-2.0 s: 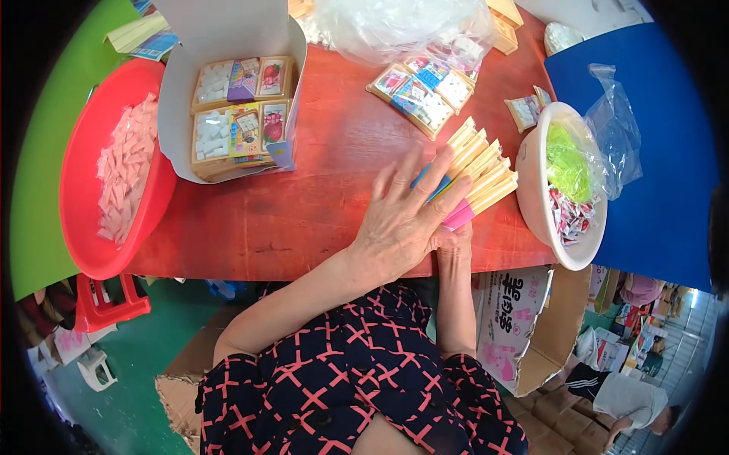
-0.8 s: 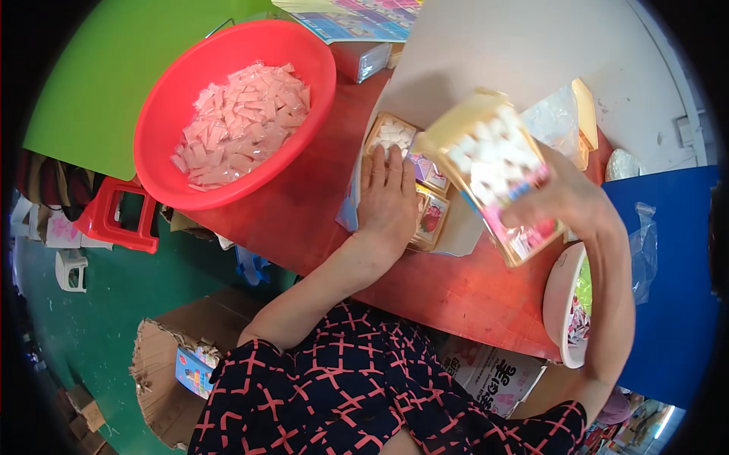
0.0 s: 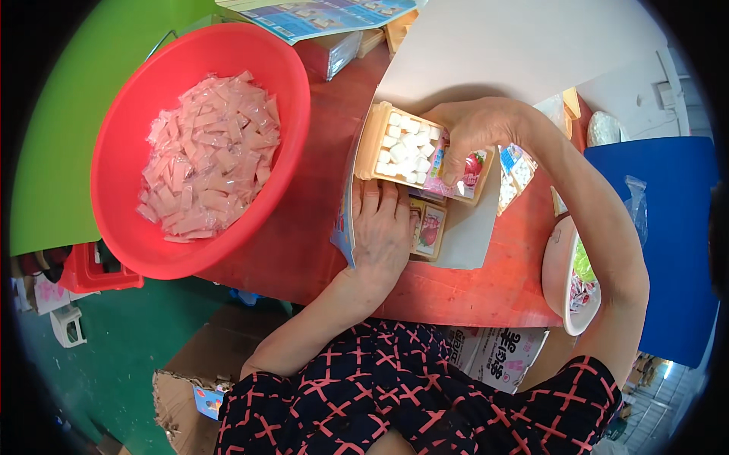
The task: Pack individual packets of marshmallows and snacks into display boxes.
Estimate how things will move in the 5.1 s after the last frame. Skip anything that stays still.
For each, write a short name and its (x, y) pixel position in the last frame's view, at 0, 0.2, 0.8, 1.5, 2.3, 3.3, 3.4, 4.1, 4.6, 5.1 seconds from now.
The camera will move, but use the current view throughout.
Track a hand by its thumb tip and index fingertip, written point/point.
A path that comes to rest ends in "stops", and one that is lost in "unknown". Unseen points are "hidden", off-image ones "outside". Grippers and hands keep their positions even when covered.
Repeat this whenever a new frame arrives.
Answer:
stack of marshmallow packets: (426, 154) (422, 159) (413, 152) (413, 148) (422, 147) (432, 137) (429, 134) (405, 120) (396, 110) (396, 110)
cardboard display box with open lid: (416, 199) (416, 199) (413, 197) (409, 193) (413, 184) (419, 174) (419, 171) (395, 161) (385, 150) (385, 150)
marshmallow packet with blue label: (507, 176) (507, 176) (507, 176) (507, 176) (507, 176) (507, 176) (507, 176) (507, 176) (507, 176) (457, 199)
marshmallow packet with purple label: (521, 163) (521, 163) (521, 163) (521, 163) (521, 163) (521, 163) (521, 163) (521, 163) (521, 163) (489, 201)
marshmallow packet with pink label: (533, 141) (533, 141) (533, 141) (533, 141) (533, 141) (533, 141) (533, 141) (533, 141) (526, 144) (517, 177)
marshmallow packet with purple label: (562, 199) (562, 199) (562, 199) (562, 199) (562, 199) (562, 199) (562, 199) (562, 199) (562, 199) (546, 204)
left hand: (412, 220)/(401, 183) (410, 222)/(402, 185) (411, 214)/(404, 189) (412, 231)/(406, 201) (371, 146)/(399, 118) (400, 164)/(432, 107) (395, 163)/(420, 102) (349, 128)/(383, 79) (488, 259)/(515, 217) (465, 252)/(485, 223)
right hand: (449, 185)/(417, 160) (442, 183)/(414, 171) (449, 167)/(445, 125) (439, 166)/(428, 132) (441, 146)/(431, 116) (441, 214)/(454, 193) (450, 217)/(456, 195) (455, 151)/(457, 131) (518, 158)/(532, 150) (557, 160)/(574, 171)

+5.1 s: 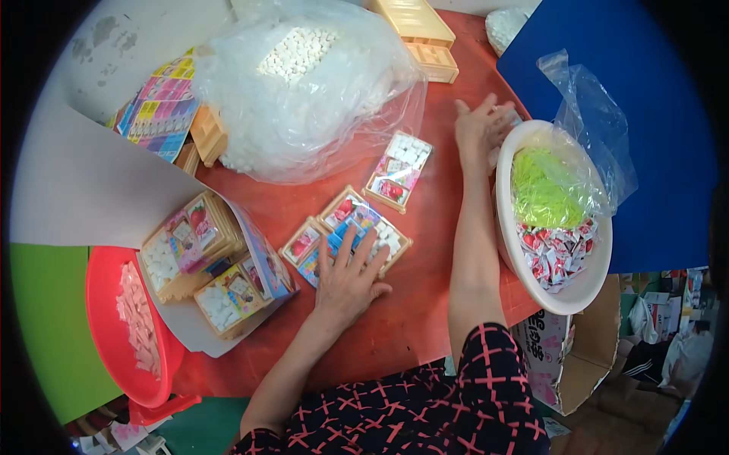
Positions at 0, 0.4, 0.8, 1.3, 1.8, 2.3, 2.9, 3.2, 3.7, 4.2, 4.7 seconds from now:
marshmallow packet with blue label: (319, 257) (309, 271) (314, 292) (328, 294) (357, 257) (365, 235) (373, 286) (370, 298) (377, 298) (380, 297) (328, 330)
marshmallow packet with purple label: (364, 230) (359, 261) (364, 287) (377, 289) (399, 267) (368, 276) (327, 300) (322, 306) (338, 303) (336, 306) (322, 295)
marshmallow packet with pink label: (399, 171) (384, 195) (393, 236) (425, 279) (361, 320) (375, 215) (417, 211) (417, 226) stops
marshmallow packet with purple label: (467, 169) (451, 187) (461, 231) stops
marshmallow packet with pink label: (510, 123) (451, 136) (435, 172) stops
left hand: (383, 287)/(384, 249) (363, 322)/(372, 287) (367, 342)/(366, 313) (348, 324)/(319, 294) (315, 311)/(300, 274) (357, 327)/(335, 297) (356, 333)/(341, 309) (352, 334)/(344, 305) (361, 329)/(353, 301) (362, 331)/(349, 297) (347, 351)/(332, 321)
right hand: (458, 104)/(490, 100) (398, 159)/(425, 140) (383, 236)/(402, 203) (416, 279)/(444, 228) (372, 307)/(329, 279) (375, 248)/(373, 196) (398, 231)/(423, 179) (388, 293)/(404, 263) (391, 300)/(400, 288) (390, 300)/(401, 287) (332, 350)/(332, 347)

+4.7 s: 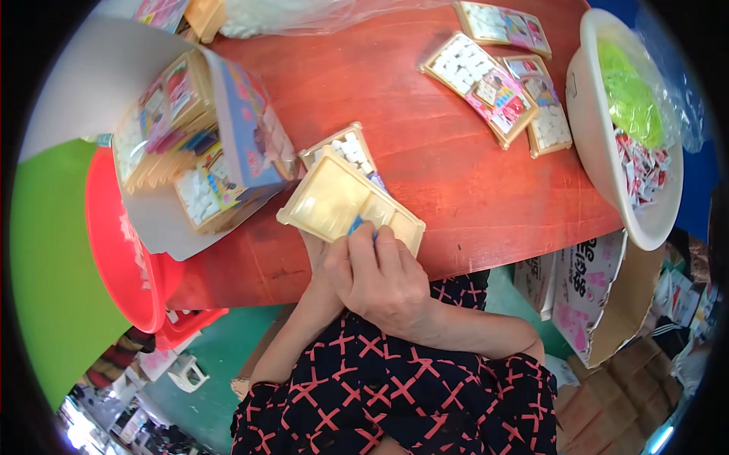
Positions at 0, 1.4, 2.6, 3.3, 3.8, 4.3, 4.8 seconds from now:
marshmallow packet with blue label: (351, 210) (458, 169) (456, 195) (405, 304) (409, 272) (398, 261) (406, 272)
marshmallow packet with purple label: (347, 165) (369, 180) (375, 189) (317, 270) (326, 250) (325, 211) (327, 207)
left hand: (377, 246)/(361, 204) (404, 197)/(396, 164) (404, 217)/(377, 165) (329, 271)/(313, 246) (355, 246)/(334, 221) (363, 223)/(338, 193) (375, 222)/(343, 180)
right hand: (356, 242)/(356, 236) (473, 181)/(468, 148) (453, 228)/(439, 174) (408, 303)/(399, 291) (404, 277)/(407, 260) (391, 266)/(402, 245) (391, 273)/(406, 251)

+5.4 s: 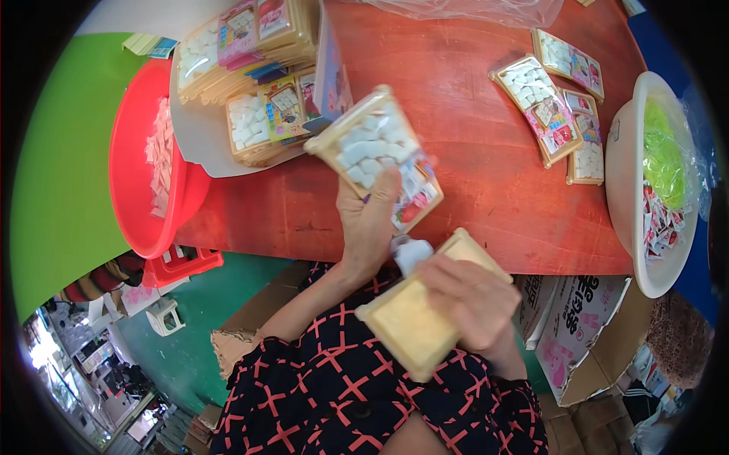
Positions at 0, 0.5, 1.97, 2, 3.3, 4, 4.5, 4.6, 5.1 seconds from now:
marshmallow packet with blue label: (433, 305) (548, 227) (511, 210) (511, 210) (464, 304) (476, 291) (501, 211) (497, 201) (526, 193)
marshmallow packet with purple label: (382, 162) (402, 170) (408, 163) stops
left hand: (383, 162)/(376, 132) (407, 170)/(363, 120) (473, 220)/(455, 152) (474, 223)/(455, 154) (448, 284)/(442, 272) (445, 248)/(441, 224) (469, 239)/(466, 223) (475, 231)/(467, 213) (499, 234)/(469, 164)
right hand: (436, 302)/(443, 292) (540, 246)/(555, 202) (505, 238)/(497, 190) (499, 239)/(495, 196) (450, 304)/(453, 292) (464, 303)/(472, 286) (473, 240)/(496, 196) (477, 236)/(496, 185) (514, 214)/(518, 177)

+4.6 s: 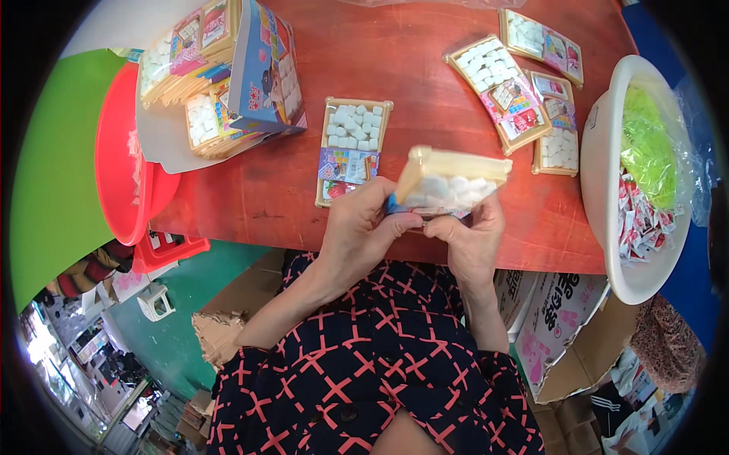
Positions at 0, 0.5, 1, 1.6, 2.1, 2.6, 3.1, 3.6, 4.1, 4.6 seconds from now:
marshmallow packet with blue label: (447, 188) (476, 180) (436, 176) (490, 184) (403, 230) (414, 248) (415, 261) (413, 269) (395, 271) (395, 271)
left hand: (421, 219)/(412, 200) (437, 223)/(410, 149) (423, 212)/(420, 187) (402, 200)/(369, 171) (389, 217)/(375, 193) (379, 223)/(376, 219) (380, 237)/(382, 232) (388, 255)/(383, 246) (386, 270)/(380, 255) (386, 270)/(377, 262)
right hand: (422, 224)/(447, 171) (461, 202)/(472, 163) (445, 208)/(452, 164) (474, 191)/(505, 172) (414, 230)/(430, 225) (412, 251)/(425, 241) (408, 255)/(425, 242) (405, 254)/(424, 243) (387, 258)/(406, 244) (380, 268)/(392, 252)

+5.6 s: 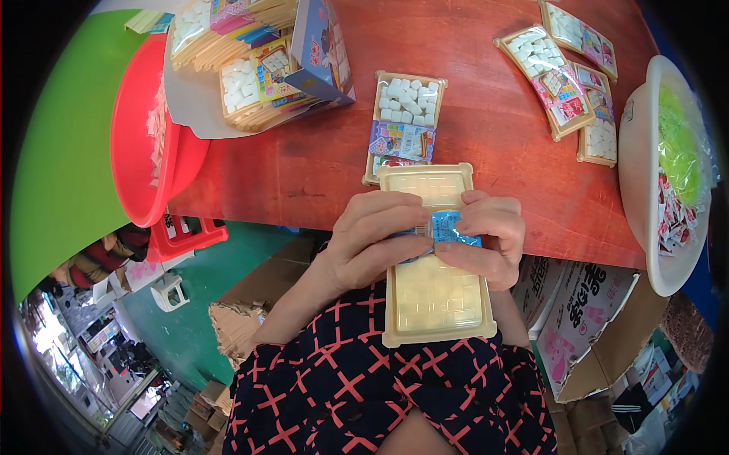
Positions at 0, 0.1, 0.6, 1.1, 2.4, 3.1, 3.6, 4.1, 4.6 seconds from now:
marshmallow packet with blue label: (435, 256) (436, 256) (452, 229) (454, 230) (450, 249) (451, 248) (450, 245) (458, 242) (465, 243)
left hand: (420, 248)/(416, 235) (424, 247)/(422, 234) (416, 219)/(360, 177) (421, 217)/(412, 211) (414, 247)/(413, 229) (404, 221)/(401, 206) (397, 229)/(392, 216) (413, 230)/(408, 211) (414, 234)/(406, 225)
right hand: (427, 258)/(438, 250) (425, 257)/(438, 247) (441, 239)/(463, 220) (446, 235)/(480, 224) (438, 254)/(475, 236) (441, 252)/(478, 234) (438, 241)/(474, 224) (449, 234)/(483, 218) (459, 231)/(484, 216)

